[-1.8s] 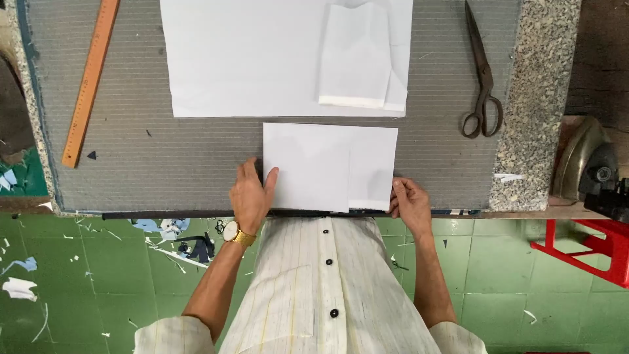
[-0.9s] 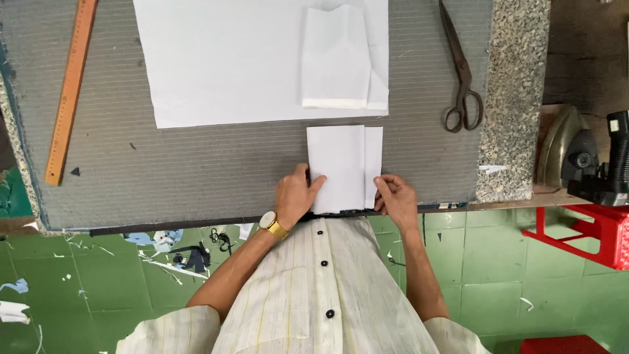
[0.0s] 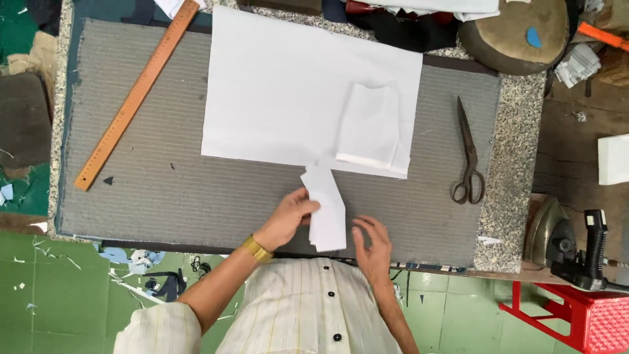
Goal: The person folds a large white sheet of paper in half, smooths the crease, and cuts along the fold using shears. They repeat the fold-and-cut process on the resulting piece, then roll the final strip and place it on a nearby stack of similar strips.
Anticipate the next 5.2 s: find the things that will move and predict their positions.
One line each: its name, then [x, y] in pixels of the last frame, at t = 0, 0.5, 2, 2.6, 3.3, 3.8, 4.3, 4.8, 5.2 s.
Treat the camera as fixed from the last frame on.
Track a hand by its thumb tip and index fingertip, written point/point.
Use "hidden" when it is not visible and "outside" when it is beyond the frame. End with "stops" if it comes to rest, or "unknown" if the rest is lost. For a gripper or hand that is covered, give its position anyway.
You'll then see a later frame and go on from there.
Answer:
small folded white piece: [325, 206] outside stops
white strip with hemmed edge: [370, 125] [370, 125] [310, 168] [312, 169] [345, 200] [344, 207] [325, 133] [311, 111] [313, 120]
right hand: [356, 231]/[353, 223] [374, 231]/[379, 224] [398, 220]/[395, 215] [360, 202]/[367, 207] [409, 236]/[418, 234] [417, 237]/[418, 234] [455, 140]/[463, 123] [404, 141]/[406, 143] [405, 149]/[409, 151]

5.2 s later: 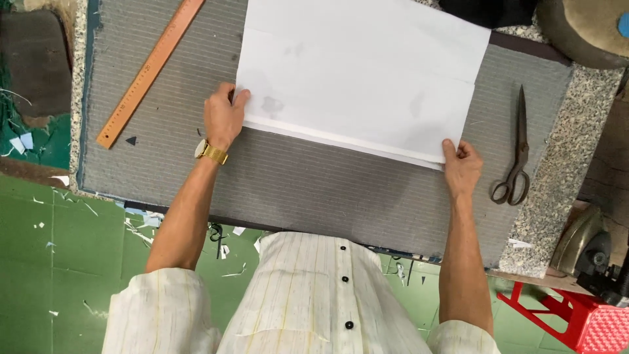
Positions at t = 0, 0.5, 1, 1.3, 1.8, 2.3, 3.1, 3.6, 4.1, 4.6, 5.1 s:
white strip with hemmed edge: [352, 98] [349, 102] [348, 102] [348, 101] [352, 101] [351, 104] [350, 102] [348, 107] [342, 151] [331, 196] [329, 197]
large white sheet: [360, 64] [360, 64] [360, 64] [360, 64] [360, 64] [360, 64] [357, 70] [356, 71] [351, 109] [339, 154] [340, 158]
left hand: [246, 94]/[237, 91] [245, 103]/[236, 95] [244, 107]/[234, 97] [240, 109]/[232, 97] [238, 111]/[230, 100] [237, 112]/[227, 102] [241, 104]/[236, 101] [249, 100]/[232, 94] [236, 140]/[229, 140] [231, 187]/[223, 186] [270, 133]/[264, 117]
right hand: [448, 142]/[451, 143] [444, 153]/[450, 152] [446, 157]/[451, 153] [443, 160]/[450, 155] [446, 160]/[452, 157] [446, 159]/[456, 155] [434, 153]/[441, 156] [439, 153]/[440, 157] [433, 195]/[434, 197] [418, 237]/[417, 241] [414, 166]/[428, 150]

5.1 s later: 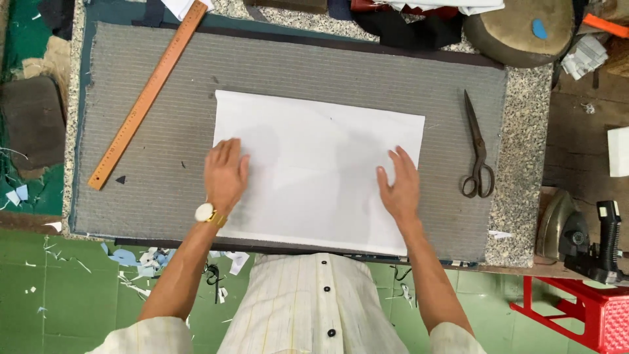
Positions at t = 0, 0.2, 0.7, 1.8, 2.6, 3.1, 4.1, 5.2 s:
left hand: [246, 155]/[240, 141] [299, 140]/[299, 122] [308, 145]/[308, 119] [265, 159]/[259, 131] [275, 135]/[270, 105] [280, 143]/[275, 112] [289, 165]/[287, 136] [325, 244]/[305, 229]
right hand: [380, 167]/[390, 151] [324, 150]/[328, 130] [372, 143]/[386, 120] [383, 173]/[402, 152] [379, 140]/[400, 119] [348, 157]/[363, 133] [371, 194]/[388, 175] [468, 190]/[474, 177]

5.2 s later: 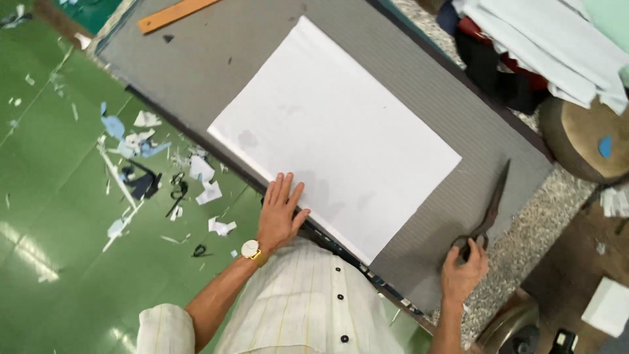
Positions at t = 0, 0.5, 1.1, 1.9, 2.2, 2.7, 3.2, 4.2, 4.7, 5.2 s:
dark metal shears: [488, 217] [491, 218] [497, 220] [474, 259] [464, 250] [454, 237] [455, 237] [458, 236] [447, 228] [440, 223]
left hand: [309, 208]/[302, 182] [329, 234]/[317, 213] [352, 219]/[344, 194] [366, 257]/[362, 241] [365, 255]/[360, 242] [364, 253]/[360, 242] [364, 252]/[361, 242] [362, 250]/[361, 241] stops
right hand: [460, 246]/[472, 239] [470, 240]/[479, 235] [485, 251]/[502, 235] [504, 289]/[491, 283] [493, 280]/[484, 265] [479, 269]/[476, 252] [479, 270]/[476, 253] [479, 269]/[477, 252] [466, 257]/[467, 242] [457, 251]/[459, 241]

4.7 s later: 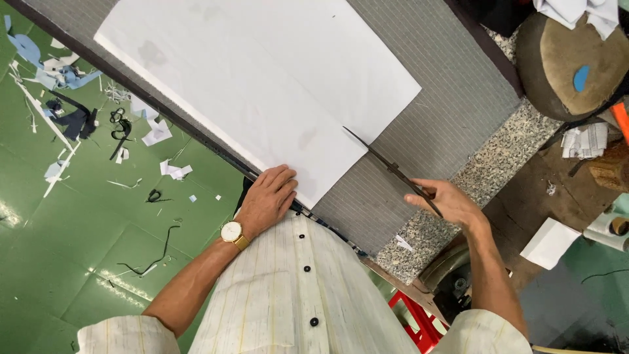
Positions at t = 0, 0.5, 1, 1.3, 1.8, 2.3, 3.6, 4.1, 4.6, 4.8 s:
dark metal shears: [392, 168] [384, 163] [370, 151] [358, 140] [347, 128] [338, 118] [299, 85] [283, 69] [263, 47] [261, 43]
left hand: [296, 192]/[297, 183] [296, 192]/[297, 183] [295, 191]/[296, 184] [295, 192]/[295, 184] [296, 191]/[295, 184] [283, 188]/[279, 176] [171, 83]/[159, 72] [174, 83]/[159, 69] stops
right hand: [406, 198]/[412, 183] [397, 192]/[403, 182] [383, 179]/[386, 171] [369, 168]/[373, 161] [359, 156]/[368, 151] [349, 147]/[357, 142] [312, 119]/[323, 118] [294, 103]/[308, 106] [275, 83]/[294, 88] [272, 75]/[295, 81]

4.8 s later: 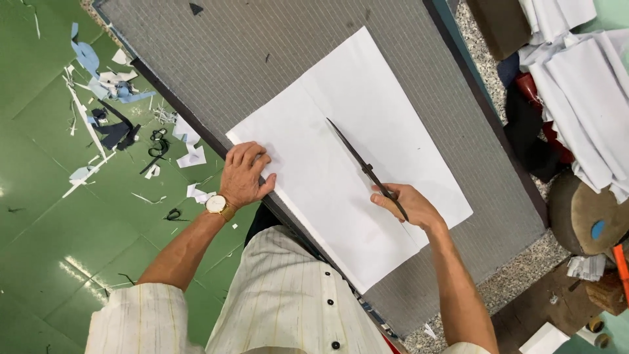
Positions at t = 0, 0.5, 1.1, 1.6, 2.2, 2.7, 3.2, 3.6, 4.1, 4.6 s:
large white sheet: [351, 165] [351, 165] [351, 165] [351, 165] [351, 165] [351, 165] [394, 145] [394, 145] [401, 150] [422, 150]
dark metal shears: [367, 168] [356, 152] [337, 129] [364, 146] [488, 259] stops
left hand: [277, 173]/[268, 160] [276, 172]/[269, 159] [275, 172]/[268, 158] [275, 171]/[268, 158] [275, 170]/[269, 158] [276, 167]/[272, 154] [309, 79]/[297, 66] [313, 74]/[310, 69] [325, 76]/[325, 61] [347, 42]/[348, 37]
right hand: [371, 196]/[379, 192] [359, 180]/[368, 178] [340, 159]/[349, 160] [361, 185]/[372, 168] [459, 269]/[474, 271] [458, 272]/[470, 270] [426, 235]/[433, 238] [435, 236]/[438, 238] [466, 237]/[466, 230] [510, 237]/[511, 230]

